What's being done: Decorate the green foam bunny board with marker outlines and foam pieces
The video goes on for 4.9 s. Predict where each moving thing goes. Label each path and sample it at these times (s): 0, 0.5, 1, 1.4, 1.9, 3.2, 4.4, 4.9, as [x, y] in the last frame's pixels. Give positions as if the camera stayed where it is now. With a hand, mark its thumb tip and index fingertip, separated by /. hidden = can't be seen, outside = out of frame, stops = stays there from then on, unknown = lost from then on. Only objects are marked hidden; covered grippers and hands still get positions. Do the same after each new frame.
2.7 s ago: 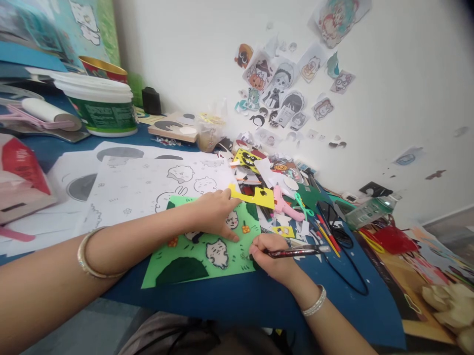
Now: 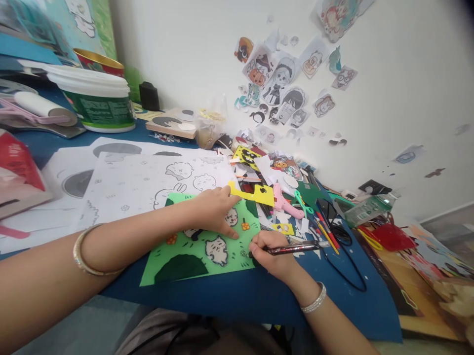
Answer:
green foam bunny board: [203, 241] [203, 241] [203, 241] [203, 241] [203, 241] [244, 176] [241, 240] [235, 249]
black marker pen: [290, 248] [292, 254] [292, 251] [292, 254] [292, 253] [297, 226] [295, 213] [292, 225]
left hand: [239, 238]/[241, 200] [239, 238]/[241, 201] [239, 238]/[241, 200] [239, 237]/[241, 200] [239, 237]/[241, 200] [233, 145]/[226, 143] [226, 208]/[227, 206] [230, 221]/[218, 211]
right hand: [253, 244]/[268, 254] [251, 246]/[265, 258] [252, 244]/[266, 255] [250, 245]/[265, 255] [251, 244]/[266, 254] [278, 198]/[280, 193] [284, 190]/[275, 194] [249, 222]/[258, 226]

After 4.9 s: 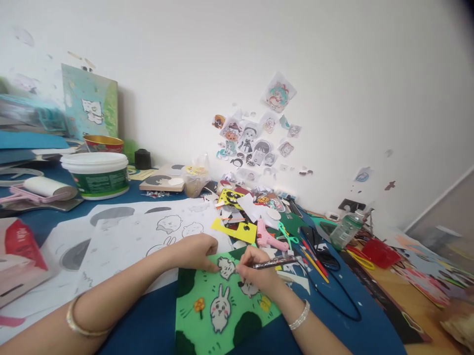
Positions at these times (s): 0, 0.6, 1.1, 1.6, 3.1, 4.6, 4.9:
green foam bunny board: [226, 299] [232, 309] [225, 310] [225, 316] stops
black marker pen: [273, 262] [288, 263] [272, 274] [270, 282] [272, 279] stops
left hand: [219, 269]/[208, 260] [218, 292]/[211, 278] [218, 279]/[209, 268] stops
right hand: [236, 266]/[245, 269] [255, 250]/[257, 258] [242, 277]/[254, 282] stops

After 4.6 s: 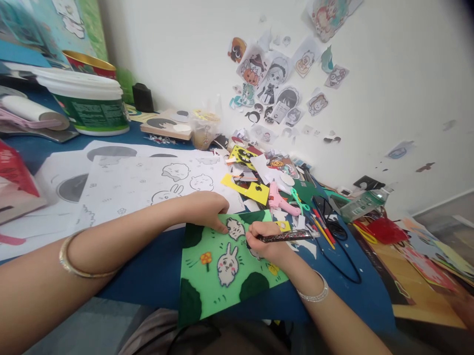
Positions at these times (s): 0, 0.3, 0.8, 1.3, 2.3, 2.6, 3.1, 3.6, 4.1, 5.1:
green foam bunny board: [231, 263] [232, 263] [232, 263] [232, 264] [232, 263] [231, 263] [232, 263] [231, 263] [225, 241] [218, 238]
black marker pen: [284, 237] [285, 239] [284, 237] [285, 242] [285, 236] [284, 236] [286, 234] [287, 234] [321, 231] [278, 243]
left hand: [227, 231]/[218, 221] [227, 232]/[218, 221] [227, 232]/[218, 221] [227, 232]/[218, 221] [228, 232]/[218, 221] [228, 232]/[217, 221] [227, 231]/[217, 221] [228, 232]/[218, 220] [226, 205]/[212, 198] [221, 206]/[210, 202]
right hand: [248, 233]/[263, 240] [249, 233]/[263, 240] [249, 233]/[264, 241] [247, 237]/[260, 244] [247, 237]/[261, 243] [248, 235]/[262, 243] [249, 235]/[261, 242] [250, 233]/[264, 242] [287, 205]/[290, 222] [243, 237]/[256, 246]

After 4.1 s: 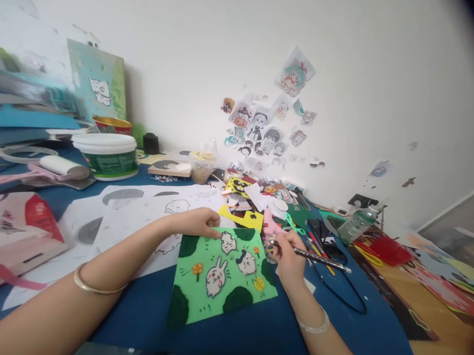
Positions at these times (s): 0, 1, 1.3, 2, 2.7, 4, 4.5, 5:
black marker pen: [311, 256] [274, 271] stops
right hand: [279, 232]/[283, 249] [241, 268]/[253, 276] [241, 268]/[254, 276] [240, 268]/[254, 276] [239, 266]/[252, 277] [242, 266]/[255, 277] [241, 266]/[253, 280] [239, 269]/[251, 282]

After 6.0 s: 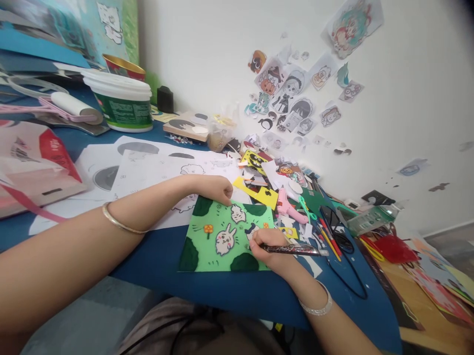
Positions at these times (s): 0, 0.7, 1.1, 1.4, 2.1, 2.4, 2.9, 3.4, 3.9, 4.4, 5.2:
green foam bunny board: [230, 236] [229, 236] [229, 237] [229, 237] [231, 237] [238, 228] [245, 232] [248, 235] stops
black marker pen: [290, 249] [291, 245] [291, 244] [292, 244] [314, 236] [341, 238] [293, 235] [275, 249] stops
left hand: [231, 206]/[224, 203] [231, 206]/[224, 203] [231, 205]/[224, 203] [231, 205]/[224, 204] [233, 203]/[225, 201] [242, 191]/[230, 191] [244, 200]/[237, 200] [242, 207]/[238, 203] stops
right hand: [252, 239]/[264, 252] [253, 238]/[266, 249] [254, 238]/[267, 248] [255, 237]/[268, 247] [274, 221]/[282, 235] [312, 210]/[314, 227] [252, 230]/[264, 239] [241, 242]/[254, 250] stops

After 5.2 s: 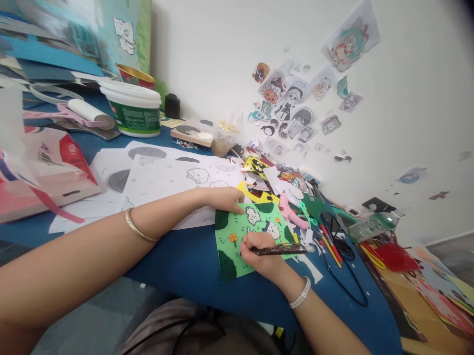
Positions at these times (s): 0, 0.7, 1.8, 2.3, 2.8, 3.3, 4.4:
green foam bunny board: [253, 237] [252, 237] [253, 236] [252, 236] [252, 236] [253, 235] [224, 244]
black marker pen: [279, 249] [280, 247] [280, 248] [281, 245] [280, 246] [281, 246] [332, 247]
left hand: [244, 213]/[241, 206] [245, 213]/[241, 206] [244, 213]/[241, 207] [245, 213]/[242, 206] [245, 214]/[242, 206] [245, 213]/[242, 206] [236, 208]/[227, 209]
right hand: [242, 243]/[256, 253] [244, 244]/[257, 254] [242, 246]/[256, 255] [243, 247]/[256, 254] [244, 246]/[257, 255] [244, 244]/[257, 254] [299, 223]/[298, 234]

